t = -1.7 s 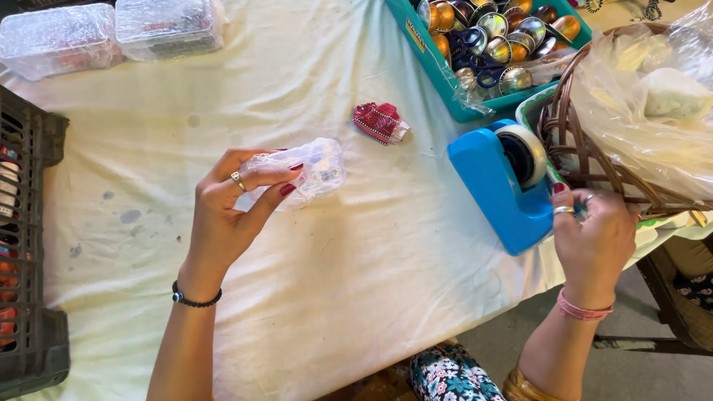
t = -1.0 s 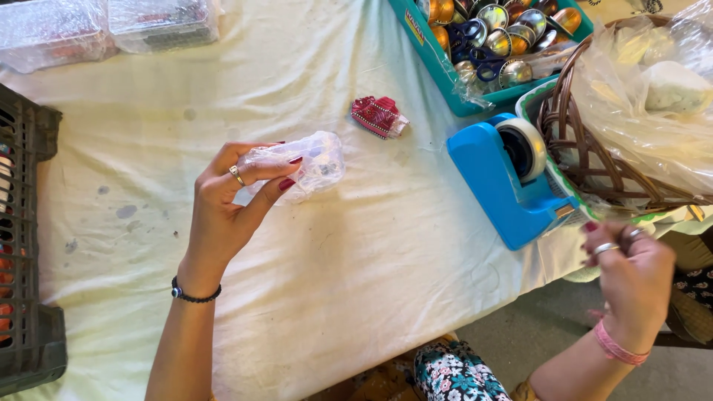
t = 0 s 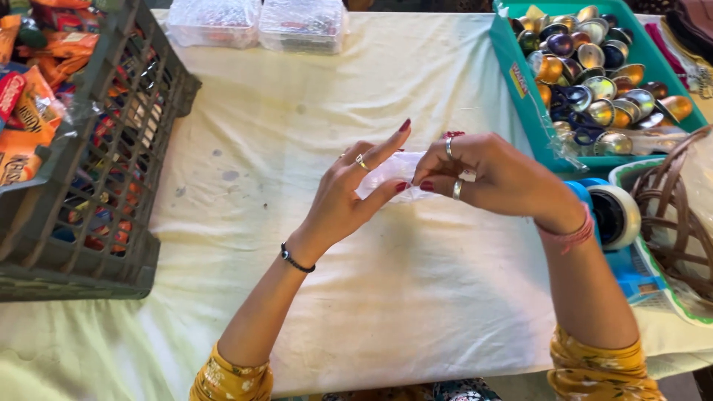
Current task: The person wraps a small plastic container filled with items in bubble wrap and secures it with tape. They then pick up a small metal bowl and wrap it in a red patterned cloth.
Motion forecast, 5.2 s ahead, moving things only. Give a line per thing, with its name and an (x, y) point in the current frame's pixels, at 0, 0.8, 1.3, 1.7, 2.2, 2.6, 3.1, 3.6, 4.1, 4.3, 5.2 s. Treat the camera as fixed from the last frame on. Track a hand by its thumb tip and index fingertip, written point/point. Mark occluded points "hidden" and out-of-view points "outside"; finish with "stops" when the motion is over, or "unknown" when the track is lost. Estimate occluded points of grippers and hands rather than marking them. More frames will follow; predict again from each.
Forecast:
bubble-wrapped clear plastic container: (405, 175) (398, 179) (357, 169) (391, 183) (392, 181) (408, 159) (404, 172) (399, 157) (355, 98) (344, 23) outside
strip of clear tape: (413, 187) (410, 169) hidden hidden hidden hidden hidden hidden hidden hidden hidden
left hand: (403, 188)/(408, 134) (410, 196)/(409, 133) (396, 180)/(396, 141) (388, 188)/(384, 137) (354, 161)/(353, 139) (323, 144)/(360, 144) (349, 159)/(356, 147) (328, 144)/(345, 155) (310, 121)/(335, 128) (310, 126)/(316, 124) (334, 147)/(328, 134)
right hand: (429, 185)/(420, 177) (413, 176)/(452, 150) (439, 173)/(430, 138) (424, 194)/(426, 153) (420, 186)/(412, 152) (390, 210)/(367, 197) (449, 166)/(445, 139) (450, 160)/(441, 139) (382, 175)/(378, 124) (392, 132)/(389, 87) (388, 61)/(383, 26)

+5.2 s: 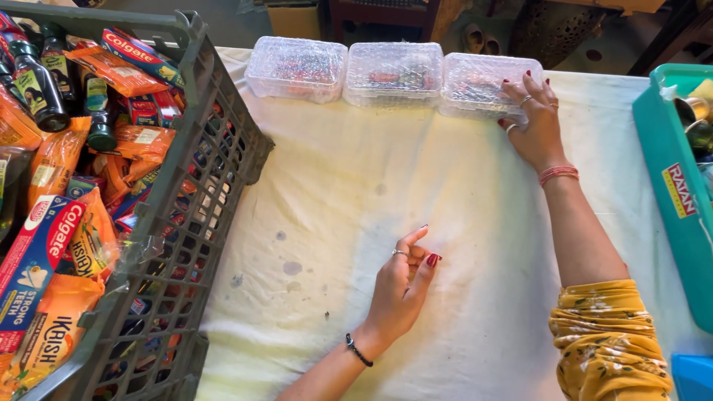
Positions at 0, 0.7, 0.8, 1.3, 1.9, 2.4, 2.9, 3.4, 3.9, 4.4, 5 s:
bubble-wrapped clear plastic container: (490, 85) (535, 132) stops
red patterned cloth: (637, 298) (637, 298) (637, 298) (637, 298) (637, 298) (637, 298) (544, 302) (483, 322) (477, 309) stops
small metal bowl: hidden hidden hidden hidden hidden (474, 363) (457, 309) (445, 315) stops
left hand: (433, 260)/(424, 232) (439, 270)/(427, 238) (438, 269)/(425, 236) (413, 264)/(408, 239) (414, 291)/(409, 266) (467, 340)/(473, 311) (473, 346)/(473, 291) (142, 206)/(113, 181) (120, 103)/(111, 88) (119, 78)/(121, 82) (106, 81)/(115, 94)
right hand: (502, 124)/(504, 84) (500, 128)/(559, 78) (497, 131)/(556, 85) (567, 129)/(606, 85) (534, 205)/(532, 183) (511, 285)/(527, 267) (544, 289)/(535, 268) (489, 321)/(483, 297) stops

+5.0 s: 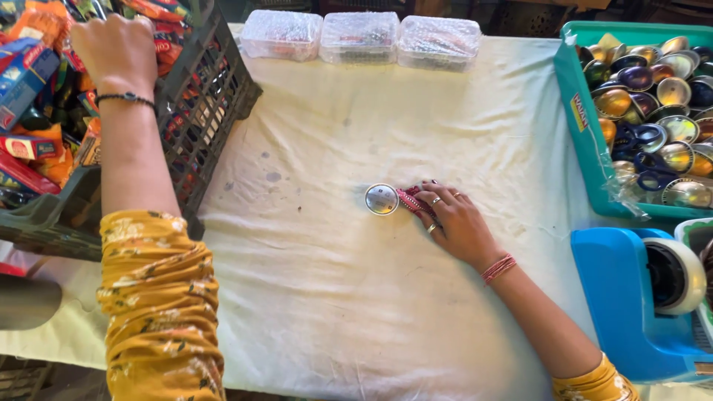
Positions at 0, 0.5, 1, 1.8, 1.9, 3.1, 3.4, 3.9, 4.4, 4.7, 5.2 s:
red patterned cloth: (411, 199) (411, 199) (428, 192) (414, 198) (421, 194) (403, 197) (403, 201) (405, 199) (405, 196) (407, 194) (405, 203)
small metal bowl: (381, 199) (381, 199) (381, 199) (409, 213) (412, 202) (395, 203) (394, 205) (400, 211) (397, 207) (398, 203) (393, 207)
small Colgate toothpaste box: hidden (326, 134) (297, 164) stops
small dark bottle with green label: hidden (331, 178) (324, 185) (315, 194) stops
left hand: (130, 31)/(136, 44) (328, 140)/(308, 134) (367, 190)/(354, 164) (422, 221)/(399, 164) (419, 222)/(402, 167) (416, 216)/(387, 162) (413, 216)/(381, 162) (419, 221)/(391, 163) (423, 218)/(387, 162) (422, 220)/(390, 163) (412, 222)/(397, 168)
right hand: (426, 218)/(420, 196) (428, 212)/(424, 192) (442, 205)/(437, 185) (433, 221)/(422, 200) (436, 228)/(421, 207) (406, 257)/(404, 211) (400, 261)/(404, 212) (406, 239)/(406, 200) (409, 238)/(407, 198) (413, 235)/(413, 196) (410, 255)/(412, 206)

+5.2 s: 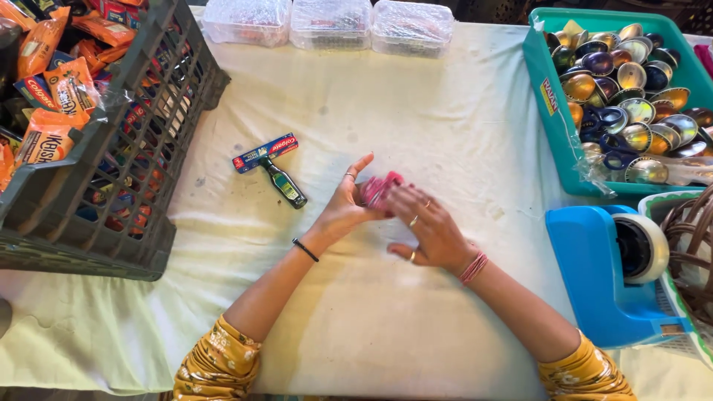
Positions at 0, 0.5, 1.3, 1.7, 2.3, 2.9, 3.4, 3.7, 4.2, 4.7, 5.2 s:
red patterned cloth: (380, 190) (390, 170) (374, 197) (372, 192) stops
small metal bowl: (367, 195) (385, 186) (378, 182) hidden hidden hidden (361, 183) hidden hidden hidden (366, 187)
left hand: (386, 210)/(369, 155) (369, 180)/(384, 185) (354, 169)/(383, 191) (361, 177)/(387, 181) (360, 175)/(385, 170) (355, 179)/(380, 178) (359, 168)/(379, 185) (365, 179)/(385, 183) (371, 182)/(390, 191) (371, 189)/(377, 171) (357, 172)/(385, 178)
right hand: (386, 243)/(386, 194) (389, 231)/(395, 178) (378, 266)/(374, 214) (373, 253)/(373, 199) (377, 245)/(380, 187) (370, 255)/(369, 197) (374, 248)/(377, 193) (373, 248)/(380, 190) (377, 251)/(379, 199) (380, 244)/(385, 190) (380, 241)/(383, 195)

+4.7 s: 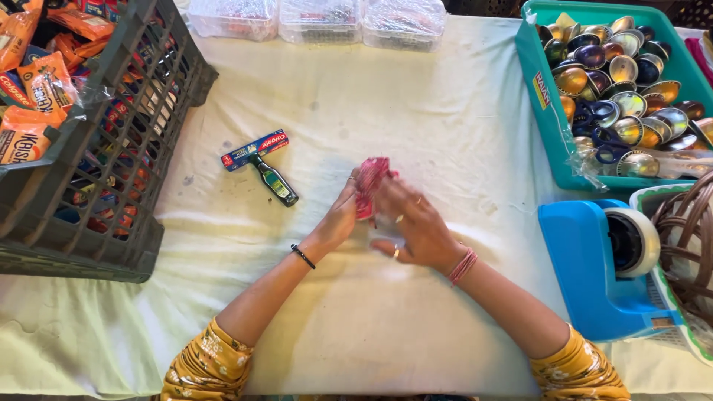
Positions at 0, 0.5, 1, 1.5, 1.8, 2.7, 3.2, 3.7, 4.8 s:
red patterned cloth: (372, 183) (368, 186) (371, 186) (392, 184) (385, 183) (390, 168) (388, 176) (396, 171) (403, 184)
small metal bowl: hidden (357, 181) (371, 185) (384, 190) (370, 186) (384, 184) (381, 195) (390, 191) (399, 209)
left hand: (362, 184)/(369, 166) (348, 166)/(376, 173) (355, 175)/(378, 177) (382, 189)/(388, 183) (370, 179)/(372, 180) (377, 190)/(388, 179) (380, 194)/(385, 183) (396, 210)/(386, 171) (398, 219)/(398, 177)
right hand: (371, 239)/(376, 185) (371, 236)/(374, 189) (380, 229)/(373, 199) (412, 195)/(411, 180) (395, 209)/(388, 194) (402, 207)/(398, 168) (405, 207)/(395, 187) (407, 193)/(403, 180) (413, 191)/(403, 180)

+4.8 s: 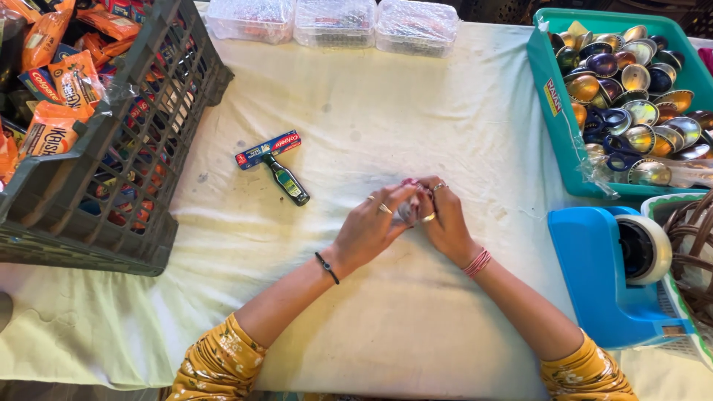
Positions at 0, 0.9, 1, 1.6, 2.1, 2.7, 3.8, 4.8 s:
red patterned cloth: (411, 187) (398, 190) (398, 188) (404, 193) (392, 194) (411, 194) (401, 190) (408, 184)
small metal bowl: (407, 212) hidden hidden (390, 192) (397, 197) (407, 205) (396, 200) (414, 213)
left hand: (406, 222)/(406, 181) (404, 210)/(390, 173) (405, 209)/(391, 171) (387, 189)/(391, 173) (396, 212)/(389, 176) (413, 226)/(406, 188) (396, 198)/(394, 183) (408, 225)/(412, 195)
right hand: (421, 194)/(411, 184) (413, 206)/(409, 184) (414, 202)/(412, 182) (413, 209)/(410, 185) (410, 211)/(401, 193) (426, 195)/(415, 187) (408, 210)/(405, 179) (425, 192)/(415, 193)

